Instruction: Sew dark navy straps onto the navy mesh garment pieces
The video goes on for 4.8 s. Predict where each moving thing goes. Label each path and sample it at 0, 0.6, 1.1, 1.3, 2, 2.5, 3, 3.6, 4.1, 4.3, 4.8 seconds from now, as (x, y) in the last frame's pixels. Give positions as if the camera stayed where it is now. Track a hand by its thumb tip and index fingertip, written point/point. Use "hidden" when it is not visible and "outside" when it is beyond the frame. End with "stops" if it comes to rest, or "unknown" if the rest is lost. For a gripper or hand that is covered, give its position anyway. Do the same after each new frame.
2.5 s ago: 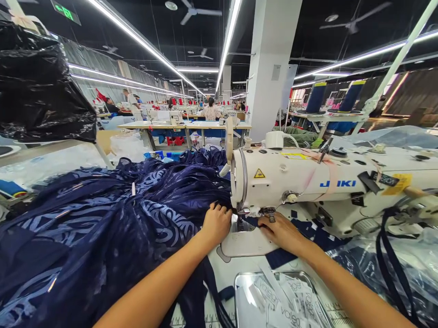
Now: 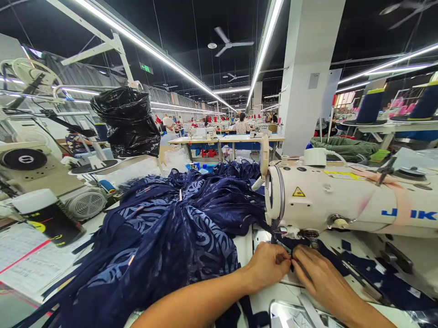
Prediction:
dark navy strap: (290, 253) (293, 256) (294, 254) (293, 254) (295, 257) (289, 243) (289, 243) hidden hidden hidden hidden
dark navy strap: (259, 319) (259, 319) (259, 319) (259, 319) (259, 319) (259, 319) (259, 316) (267, 243) (272, 253) (269, 252) (273, 255)
metal thread snips: hidden (312, 263) hidden hidden hidden hidden hidden (363, 277) stops
left hand: (289, 265)/(293, 271) (293, 261)/(291, 262) (297, 253)/(289, 258) (294, 255)/(288, 257) (301, 274)/(296, 278) (253, 262)/(250, 272) (247, 310)/(252, 319) (260, 247)/(264, 254) (261, 261)/(267, 254) (253, 260)/(266, 252) (266, 253)/(271, 260)
right hand: (296, 261)/(293, 267) (296, 255)/(297, 268) (297, 258)/(299, 270) (297, 256)/(299, 270) (298, 260)/(306, 277) (322, 270)/(317, 278) (306, 271)/(299, 268) (277, 281)/(270, 277) (301, 294)/(296, 305) (300, 292)/(291, 286) (310, 293)/(306, 305)

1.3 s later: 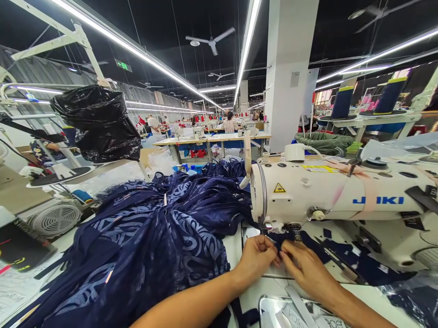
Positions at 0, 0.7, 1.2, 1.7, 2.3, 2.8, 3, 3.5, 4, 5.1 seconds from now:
dark navy strap: (279, 250) (281, 253) (275, 240) (275, 240) hidden hidden hidden hidden hidden hidden
dark navy strap: (250, 316) (250, 316) (250, 316) (249, 312) (255, 239) (261, 249) (258, 248) (261, 250) (257, 243) (262, 254)
left hand: (280, 250)/(275, 253) (287, 269)/(282, 273) (241, 263)/(238, 273) (237, 313)/(242, 322) (247, 247)/(251, 253) (250, 259)/(256, 252) (242, 260)/(254, 251) (252, 253)/(258, 258) (260, 250)/(258, 252) (271, 261)/(264, 267)
right hand: (283, 251)/(286, 264) (284, 255)/(292, 270) (307, 261)/(303, 269) (292, 264)/(286, 262) (266, 278)/(260, 274) (287, 289)/(284, 300) (287, 286)/(279, 281) (295, 286)/(292, 299) (325, 306)/(324, 314) (287, 285)/(289, 298)

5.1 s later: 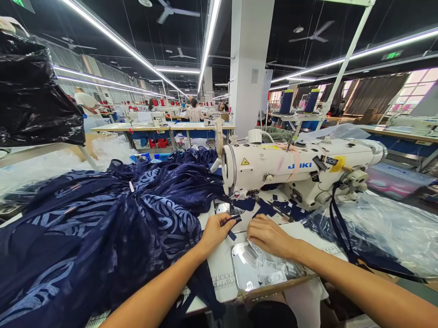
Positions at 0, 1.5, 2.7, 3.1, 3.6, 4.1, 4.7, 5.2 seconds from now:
dark navy strap: (231, 221) (231, 229) (237, 219) (238, 219) (238, 221) (235, 220) (234, 210) (234, 208)
white printed label: (252, 243) (235, 219) (239, 218) (236, 216) (234, 216) hidden hidden hidden
left hand: (239, 220)/(234, 228) (239, 223)/(234, 227) (235, 223)/(232, 227) (236, 223)/(233, 228) (235, 225)/(233, 229) (233, 230)/(232, 233) (237, 222)/(237, 223) (237, 218)/(237, 220)
right hand: (250, 234)/(251, 242) (237, 220)/(239, 221) (244, 217)/(244, 222) (242, 217)/(242, 223) (243, 221)/(238, 224) (245, 223)/(237, 224) (248, 215)/(235, 211) (247, 212)/(235, 209)

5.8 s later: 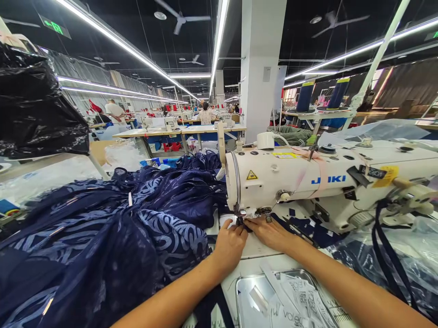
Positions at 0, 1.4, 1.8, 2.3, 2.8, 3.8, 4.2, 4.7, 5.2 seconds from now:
left hand: (243, 233)/(244, 237) (233, 244)/(243, 233) (233, 244)/(242, 234) (231, 241)/(241, 229) (231, 232)/(228, 232) (230, 225)/(234, 220) (231, 222)/(234, 220) (231, 222)/(234, 219) (223, 258)/(225, 260)
right hand: (255, 226)/(242, 223) (249, 236)/(243, 237) (251, 237)/(243, 237) (246, 240)/(242, 230) (247, 231)/(243, 219) (261, 238)/(255, 244) (262, 240)/(252, 245) (257, 234)/(251, 239) (259, 227)/(260, 231)

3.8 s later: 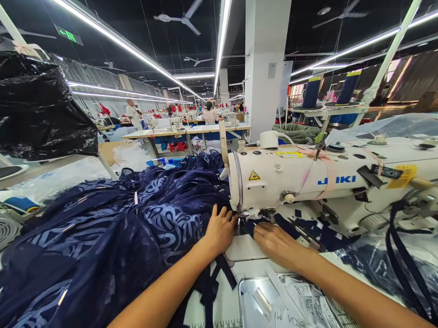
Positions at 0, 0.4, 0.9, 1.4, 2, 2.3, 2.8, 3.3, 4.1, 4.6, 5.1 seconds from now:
dark navy strap: (244, 226) (245, 226) (245, 225) (252, 220) (252, 220) (252, 220) hidden hidden hidden hidden hidden
dark navy strap: (225, 270) (225, 270) (225, 270) (232, 272) (263, 247) (246, 245) (243, 247) (239, 248) (239, 265) (238, 262) (243, 258)
white printed label: hidden hidden hidden hidden hidden hidden (268, 240) (258, 238) (242, 249) (241, 245) (242, 241)
left hand: (233, 225)/(237, 220) (234, 222)/(237, 220) (235, 222)/(237, 219) (225, 258)/(228, 260) (253, 237)/(262, 238) (244, 237)/(242, 243) (244, 241)/(240, 248) (240, 238)/(237, 246) (246, 240)/(242, 253) (247, 244)/(242, 249) (241, 244)/(243, 236)
right hand: (265, 239)/(259, 245) (265, 241)/(256, 246) (260, 234)/(255, 240) (263, 228)/(264, 232) (291, 251)/(293, 259) outside/(304, 323) (278, 244)/(276, 252) (272, 245)/(260, 240) (245, 241)/(249, 246) (244, 239)/(249, 243) (248, 236)/(255, 244)

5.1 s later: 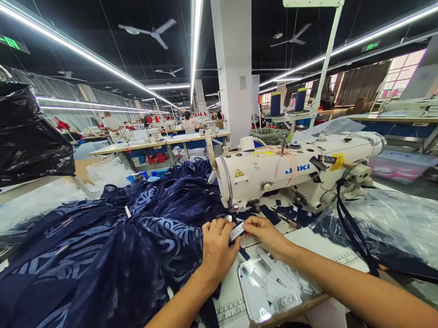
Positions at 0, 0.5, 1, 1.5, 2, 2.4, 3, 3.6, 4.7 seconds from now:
dark navy strap: (239, 244) (237, 243) (238, 248) (231, 251) (240, 224) (239, 232) (241, 232) (239, 231) (237, 222)
small navy fabric piece: (270, 214) (270, 214) (270, 214) (270, 214) (268, 211) (253, 222) (241, 223) (240, 224) (236, 218)
left hand: (236, 235)/(237, 228) (244, 238)/(238, 223) (244, 234)/(239, 240) (239, 240)/(233, 246) (239, 228)/(238, 235) (240, 237)/(235, 244) (237, 236)/(238, 238) (236, 239)/(235, 243) (240, 235)/(242, 238)
right hand: (241, 225)/(247, 232) (241, 226)/(247, 233) (239, 230)/(246, 234) (254, 232)/(253, 233) (276, 219)/(277, 221) (256, 225)/(255, 230) (244, 227)/(244, 234) (248, 238)/(242, 241) (250, 227)/(238, 225)

